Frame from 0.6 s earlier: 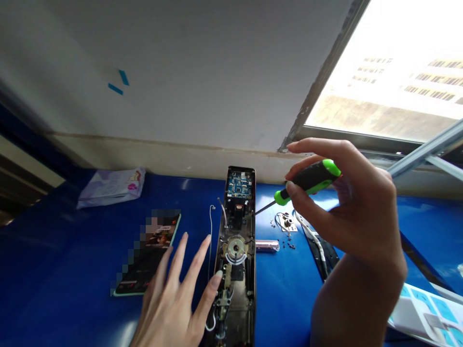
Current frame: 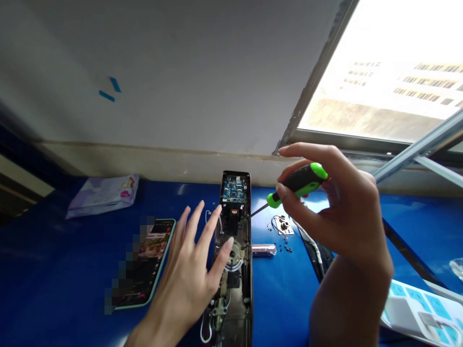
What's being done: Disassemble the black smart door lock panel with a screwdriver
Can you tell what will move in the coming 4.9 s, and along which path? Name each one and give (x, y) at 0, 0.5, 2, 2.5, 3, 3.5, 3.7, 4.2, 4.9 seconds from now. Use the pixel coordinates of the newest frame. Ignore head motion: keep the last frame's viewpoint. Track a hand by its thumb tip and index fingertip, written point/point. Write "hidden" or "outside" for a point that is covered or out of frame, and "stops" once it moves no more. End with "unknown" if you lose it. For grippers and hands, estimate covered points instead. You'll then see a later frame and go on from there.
green and black screwdriver: (289, 189) (284, 167) (259, 172) (261, 172) (260, 172) (261, 173) (258, 173) (263, 176) (263, 178)
left hand: (225, 242)/(220, 208) (239, 207)/(238, 183) (231, 214)/(237, 200) (231, 215)/(237, 200) (231, 215)/(236, 200) (232, 214)/(237, 201) (231, 214)/(237, 201) (232, 214)/(236, 200) (233, 215)/(237, 204)
right hand: (281, 191)/(277, 160) (275, 167)/(286, 146) (251, 173)/(253, 156) (254, 171)/(257, 155) (252, 174)/(253, 157) (251, 172)/(254, 155) (250, 172)/(251, 158) (243, 167)/(260, 174) (256, 170)/(252, 166)

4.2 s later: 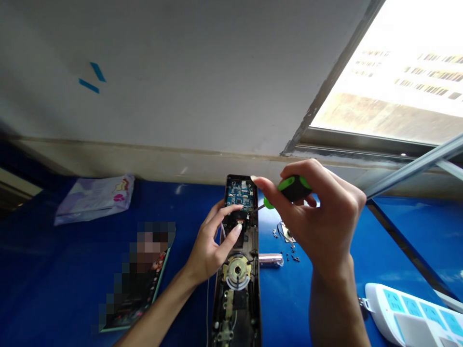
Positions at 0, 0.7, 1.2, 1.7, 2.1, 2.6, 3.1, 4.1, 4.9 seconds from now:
green and black screwdriver: (282, 194) (284, 197) (283, 200) (284, 200) (285, 204) (287, 204) (289, 207) (295, 206) (292, 198)
right hand: (257, 180)/(279, 191) (275, 186)/(269, 181) (272, 192)/(264, 179) (277, 197)/(262, 170) (276, 192)/(260, 178) (271, 190)/(261, 180) (267, 193)/(267, 191) (272, 194)/(270, 195) (279, 193)/(272, 173)

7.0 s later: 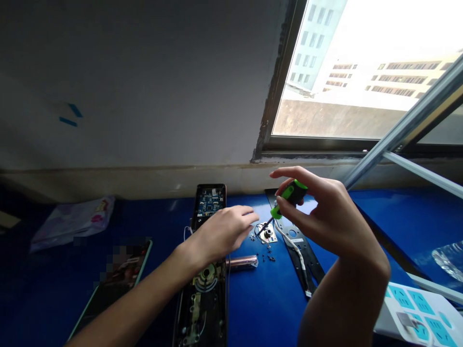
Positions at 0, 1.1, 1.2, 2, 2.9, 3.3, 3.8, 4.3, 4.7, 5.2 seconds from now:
green and black screwdriver: (284, 202) (184, 202) (181, 201) (185, 205) (184, 207) (186, 204) (186, 203) (183, 206) (190, 204) (188, 205)
left hand: (247, 223)/(256, 224) (196, 237)/(199, 213) (195, 238)/(201, 216) (196, 238)/(203, 219) (196, 239)/(202, 217) (188, 238)/(180, 210) (189, 242)/(183, 214) (194, 242)/(193, 212) (194, 242)/(188, 210) (194, 242)/(188, 211)
right hand: (279, 200)/(267, 180) (183, 205)/(175, 185) (180, 206)/(171, 186) (167, 201)/(179, 194) (163, 198)/(183, 199) (163, 199)/(184, 199) (159, 200)/(185, 198) (159, 202)/(179, 202) (190, 200)/(176, 185) (191, 203)/(166, 182)

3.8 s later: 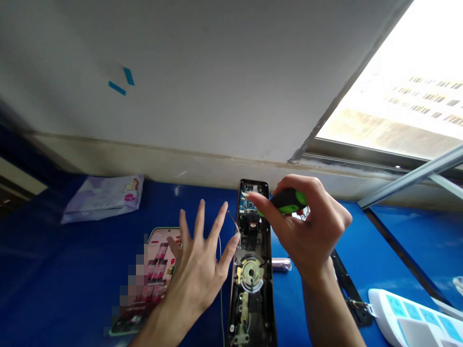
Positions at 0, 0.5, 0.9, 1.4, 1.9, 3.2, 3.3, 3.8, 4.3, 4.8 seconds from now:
green and black screwdriver: (280, 202) (277, 206) (279, 204) (284, 206) (285, 207) (288, 207) (290, 212) (288, 212) (284, 211) (283, 209)
left hand: (230, 235)/(224, 205) (240, 237)/(235, 205) (241, 236)/(231, 202) (241, 237)/(231, 203) (242, 236)/(229, 205) (247, 237)/(242, 216) stops
right hand: (246, 194)/(275, 196) (245, 196)/(269, 201) (273, 198)/(264, 180) (277, 202)/(264, 176) (278, 201)/(263, 176) (273, 200)/(264, 190) (269, 197)/(269, 197) (274, 198)/(270, 194) (273, 197)/(265, 192) (274, 196)/(265, 188)

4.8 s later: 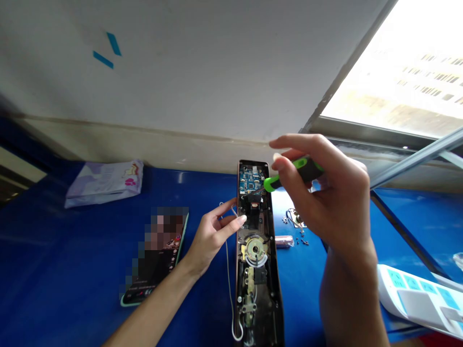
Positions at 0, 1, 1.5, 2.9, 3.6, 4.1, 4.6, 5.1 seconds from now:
green and black screwdriver: (288, 176) (309, 178) (307, 173) (309, 180) hidden hidden hidden outside
left hand: (248, 216)/(247, 198) (245, 211)/(247, 196) (244, 209)/(247, 197) (242, 208)/(245, 195) (242, 209)/(245, 195) (240, 209)/(238, 188) (296, 208)/(298, 211) (283, 206)/(286, 215)
right hand: (278, 164)/(268, 154) (291, 165)/(271, 142) (285, 177)/(265, 145) (287, 175)/(265, 149) (276, 173)/(267, 145) (323, 169)/(317, 131) (419, 174)/(434, 133) (375, 188)/(357, 167)

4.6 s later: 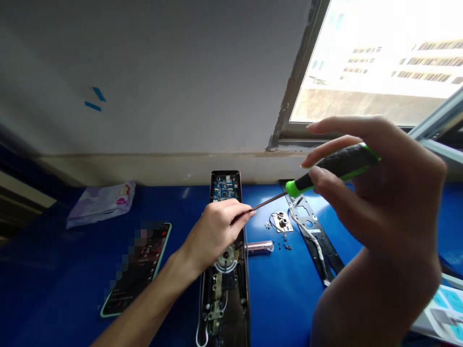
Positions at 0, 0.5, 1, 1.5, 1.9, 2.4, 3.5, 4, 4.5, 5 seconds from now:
green and black screwdriver: (320, 174) (365, 184) (374, 183) (374, 183) (341, 184) (249, 196) (233, 276) (227, 283) stops
left hand: (255, 213)/(261, 215) (260, 212)/(264, 221) (261, 215)/(266, 222) (262, 216)/(268, 223) (251, 206)/(257, 195) (215, 223)/(212, 199) (216, 228)/(213, 203) (213, 228)/(212, 203) (210, 230)/(210, 206) (209, 229)/(210, 207)
right hand: (312, 172)/(302, 138) (318, 187)/(306, 168) (317, 188)/(304, 169) (314, 188)/(301, 171) (296, 188)/(283, 168) (257, 181)/(259, 169) (249, 258)/(251, 267) (249, 246)/(257, 253) (225, 218)/(223, 225) (226, 216)/(223, 221)

